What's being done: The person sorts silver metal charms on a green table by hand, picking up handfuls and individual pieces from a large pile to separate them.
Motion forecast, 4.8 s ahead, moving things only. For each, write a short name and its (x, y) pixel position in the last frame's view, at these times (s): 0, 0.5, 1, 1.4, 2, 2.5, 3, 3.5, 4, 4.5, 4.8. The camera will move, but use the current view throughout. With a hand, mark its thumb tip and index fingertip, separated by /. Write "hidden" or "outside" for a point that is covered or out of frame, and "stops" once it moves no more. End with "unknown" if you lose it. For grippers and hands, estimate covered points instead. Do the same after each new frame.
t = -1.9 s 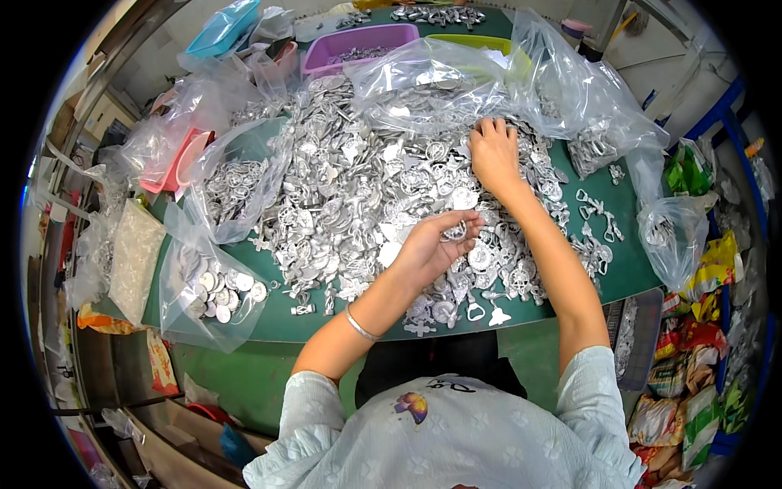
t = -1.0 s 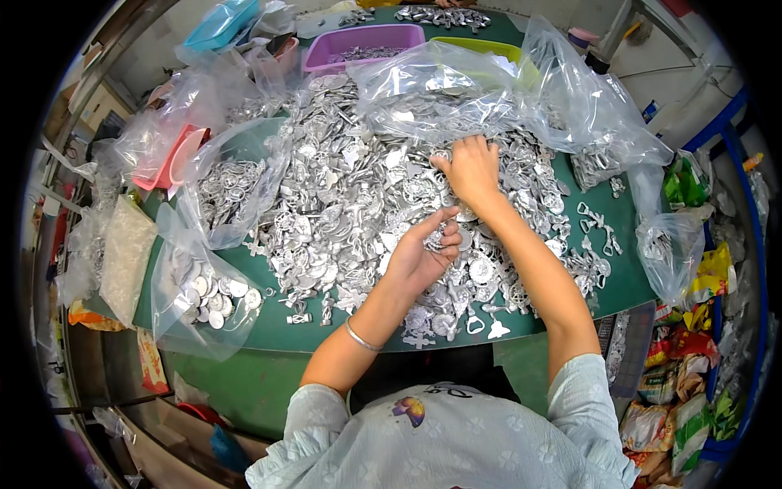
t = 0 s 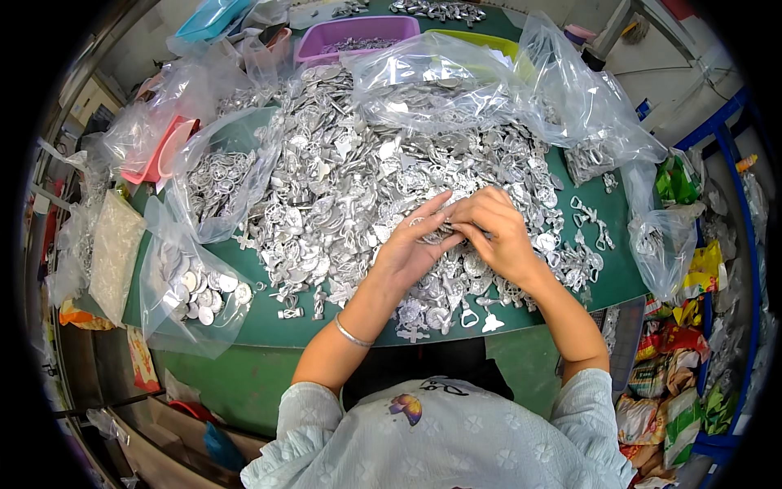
bunch of round openwork silver charms: (433, 230) (408, 224) (407, 224) (413, 226) (427, 225) (425, 222) (423, 218) (421, 218) (427, 229) (419, 229) (413, 224)
left hand: (439, 212)/(450, 196) (401, 191)/(422, 187) (411, 201)/(412, 187) (409, 201)/(429, 194) (428, 210)/(442, 194) (422, 207)/(439, 192) (419, 205)/(433, 186) (417, 205)/(432, 186) (422, 206)/(438, 193) (405, 193)/(434, 185) (406, 198)/(417, 179)
right hand: (461, 221)/(458, 215) (500, 188)/(504, 176) (502, 205)/(513, 199) (476, 184)/(485, 174) (459, 191)/(449, 178) (459, 196)/(441, 178) (468, 176)/(465, 168) (462, 178)/(466, 170) (462, 175)/(464, 170) (448, 203)/(446, 193) (452, 194)/(451, 185)

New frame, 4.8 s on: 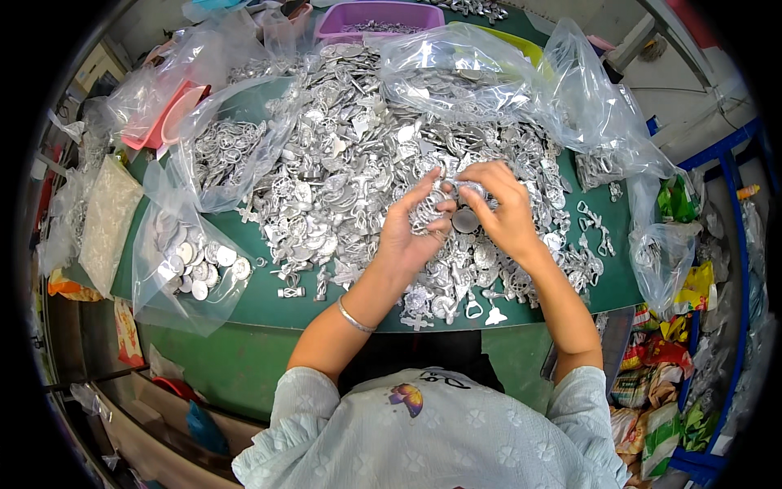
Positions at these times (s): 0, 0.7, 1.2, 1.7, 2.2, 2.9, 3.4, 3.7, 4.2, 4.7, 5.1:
bunch of round openwork silver charms: (426, 210) (402, 194) (404, 195) (406, 195) (398, 192) (396, 187) (396, 186) (414, 193) (425, 202) (434, 205) (439, 210)
left hand: (423, 183)/(434, 166) (391, 169)/(404, 154) (401, 173)/(394, 151) (401, 173)/(397, 156) (390, 172)/(384, 154) (379, 165)/(381, 149) (378, 166)/(384, 150) (397, 168)/(409, 154) (414, 175)/(431, 162) (422, 178)/(441, 168) (434, 186)/(445, 172)
right hand: (471, 184)/(470, 175) (451, 148)/(456, 149) (430, 169)/(441, 162) (423, 163)/(423, 155) (422, 154)/(414, 141) (432, 147)/(432, 135) (441, 147)/(447, 145) (485, 129)/(497, 126) (512, 137)/(515, 134) (503, 131)/(507, 122) (504, 123)/(508, 120)

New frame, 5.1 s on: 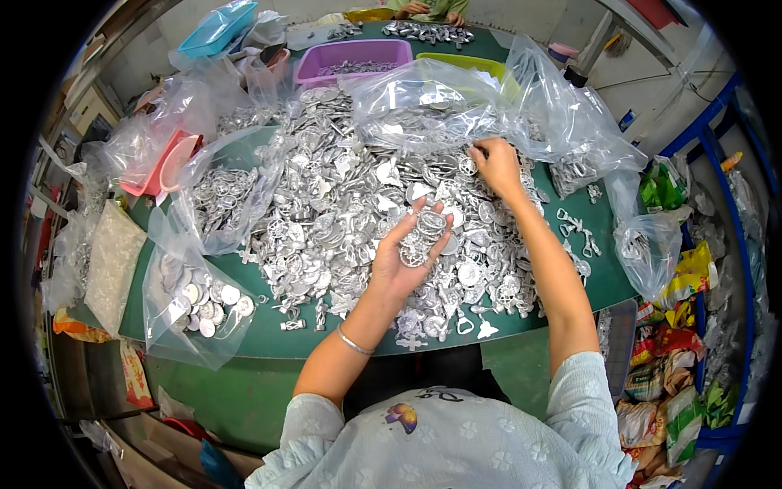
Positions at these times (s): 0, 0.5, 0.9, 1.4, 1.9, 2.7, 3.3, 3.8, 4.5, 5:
bunch of round openwork silver charms: (420, 237) (422, 236) (426, 235) (425, 236) (429, 238) (427, 236) (429, 235) (397, 217) hidden hidden
left hand: (413, 215)/(423, 201) (414, 217)/(422, 200) (415, 216)/(425, 202) (411, 216)/(425, 199) (415, 219)/(429, 203) (407, 213)/(426, 202) (411, 220)/(427, 203) (376, 201)/(388, 182) (413, 282)/(419, 256) (406, 302)/(414, 280)
right hand: (475, 146)/(479, 143) (465, 176)/(471, 175) (456, 184)/(462, 188) (498, 181)/(499, 174) (504, 175)/(502, 169) (499, 171)/(498, 171) (457, 205)/(444, 193) (466, 277)/(458, 252) (497, 301)/(493, 287) (452, 233)/(461, 221)

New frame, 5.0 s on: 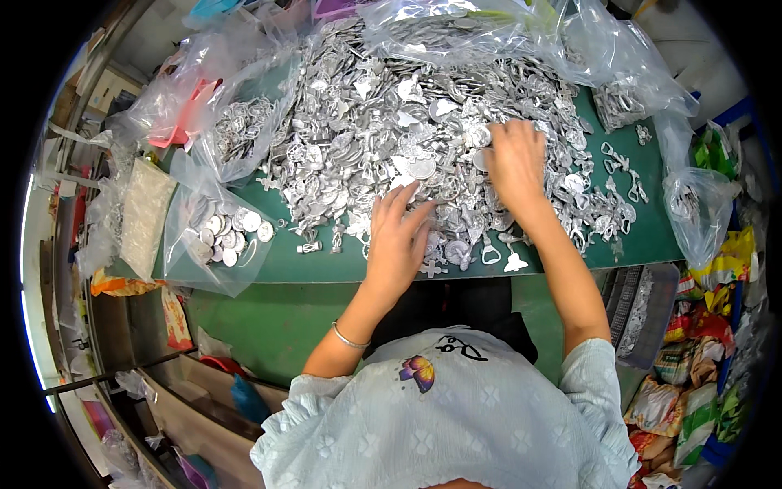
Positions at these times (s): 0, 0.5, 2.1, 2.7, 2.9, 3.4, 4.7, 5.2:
handful of silver filigree pendants: hidden hidden (510, 230) (502, 243) (507, 246) (519, 217) (528, 193) (528, 190)
left hand: (428, 224)/(435, 200) (432, 183)/(437, 171) (513, 206)/(524, 198) (514, 223)/(517, 207) (519, 224)/(524, 209) (517, 192)/(529, 186) (524, 162)/(534, 160) (520, 159)/(539, 159)
right hand: (482, 153)/(491, 141) (510, 162)/(514, 166) (550, 185)/(551, 173) (562, 155)/(567, 154) (546, 159)/(554, 146) (530, 199)/(530, 189) (561, 129)/(559, 125) (560, 138)/(557, 137)

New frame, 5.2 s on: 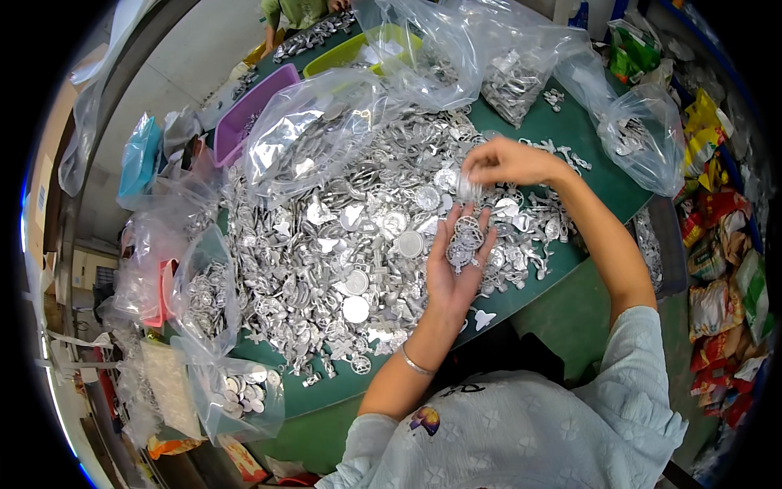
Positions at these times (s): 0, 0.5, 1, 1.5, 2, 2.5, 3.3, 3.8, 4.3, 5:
left hand: (440, 222)/(461, 206) (468, 231)/(461, 204) (470, 231)/(462, 206) (468, 231)/(464, 204) (468, 230)/(470, 206) (454, 222)/(469, 206) (455, 221)/(474, 205) (436, 223)/(473, 219) (440, 224)/(468, 235) (437, 218)/(436, 194)
right hand: (470, 172)/(469, 171) (476, 125)/(481, 119) (491, 153)/(481, 148) (490, 150)/(482, 139) (488, 149)/(490, 136) (479, 211)/(468, 200) (485, 205)/(478, 202) (530, 181)/(528, 170) (505, 171)/(502, 163) (514, 199)/(510, 185)

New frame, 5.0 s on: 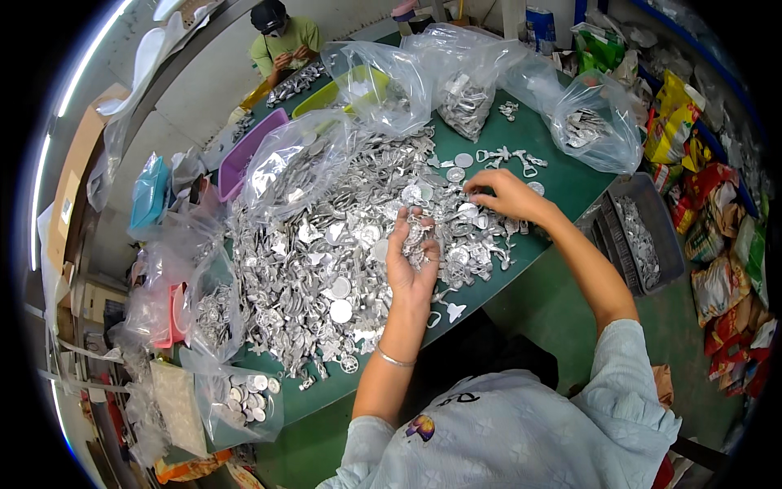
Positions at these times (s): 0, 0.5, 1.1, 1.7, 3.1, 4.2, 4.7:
handful of silver filigree pendants: (417, 241) (467, 323) (459, 322) (453, 324) hidden hidden hidden
left hand: (401, 224)/(401, 207) (459, 308)/(462, 288) (445, 306)/(451, 288) (437, 311)/(446, 293) (362, 355)/(342, 343) (362, 389)/(369, 382) (359, 380)/(362, 367)
right hand: (474, 204)/(469, 192) (451, 237)/(448, 228) (457, 224)/(460, 216) (449, 262)/(455, 257) (393, 312)/(387, 299) (359, 345)/(359, 326) (357, 344)/(355, 335)

